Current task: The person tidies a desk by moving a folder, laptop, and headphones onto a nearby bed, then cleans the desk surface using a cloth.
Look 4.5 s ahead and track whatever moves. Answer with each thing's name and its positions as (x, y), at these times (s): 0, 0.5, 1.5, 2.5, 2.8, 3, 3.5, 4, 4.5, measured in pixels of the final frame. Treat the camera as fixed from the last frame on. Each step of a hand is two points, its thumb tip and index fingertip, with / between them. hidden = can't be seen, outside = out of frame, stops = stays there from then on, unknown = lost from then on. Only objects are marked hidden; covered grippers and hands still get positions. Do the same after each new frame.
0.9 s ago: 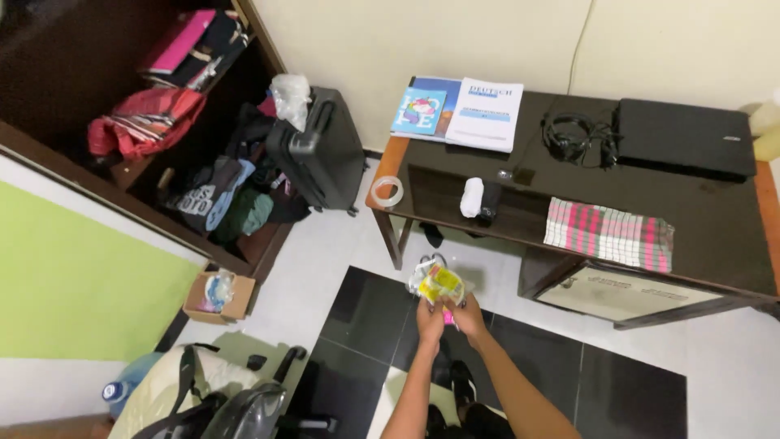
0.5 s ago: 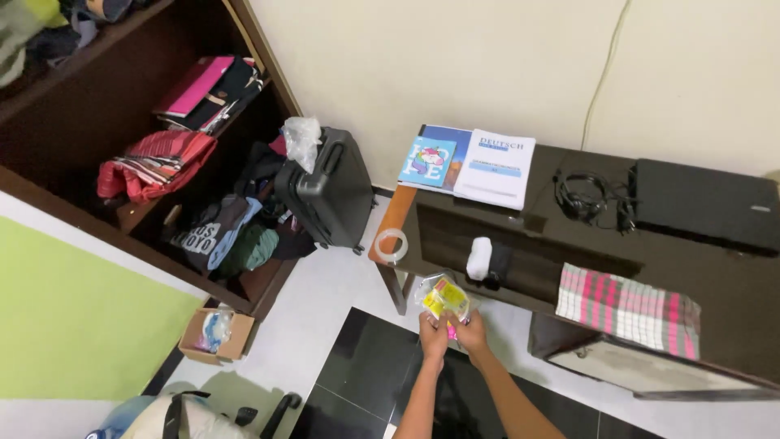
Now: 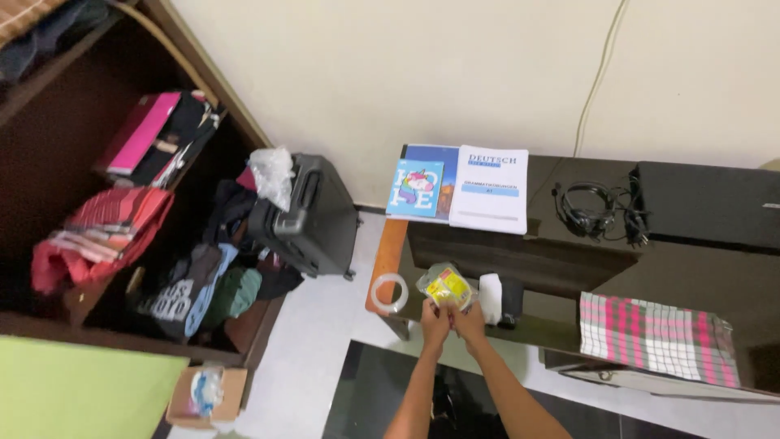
clear plastic packet with yellow label: (446, 288) (443, 266) (397, 271) (390, 288) stops
green and pink tissue pack: hidden hidden (429, 272) (398, 242) (390, 239) stops
black-handled scissors: hidden hidden (462, 265) (462, 265) (462, 265) (462, 264) (425, 247) (411, 245) (407, 242)
left hand: (442, 301)/(434, 299) (441, 275)/(432, 273) (383, 273)/(378, 270) (375, 243)/(379, 236) (381, 241)/(385, 239) stops
right hand: (448, 301)/(460, 309) (443, 275)/(458, 275) (423, 266)/(432, 263) (398, 234)/(403, 235) (390, 244)/(390, 240) (418, 245)/(431, 237) (420, 251)/(423, 230) (408, 249)/(420, 234) (408, 249)/(416, 237)

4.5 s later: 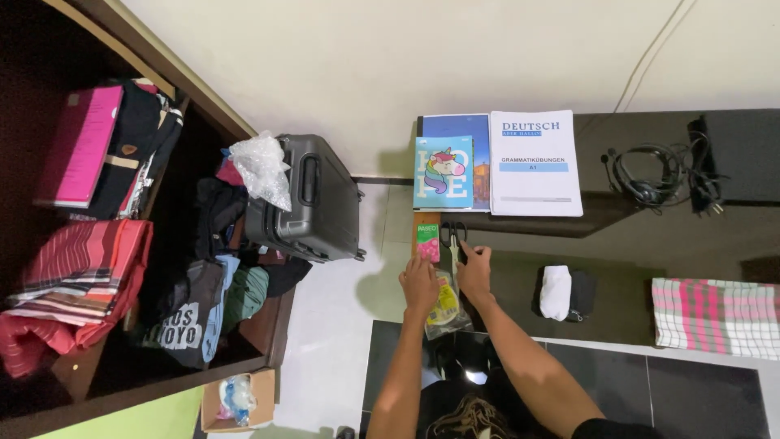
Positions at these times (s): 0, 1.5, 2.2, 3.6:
black-handled scissors: (455, 249) (502, 433) hidden hidden
left hand: (431, 265)/(430, 255) outside outside outside
right hand: (458, 259)/(464, 242) outside outside outside

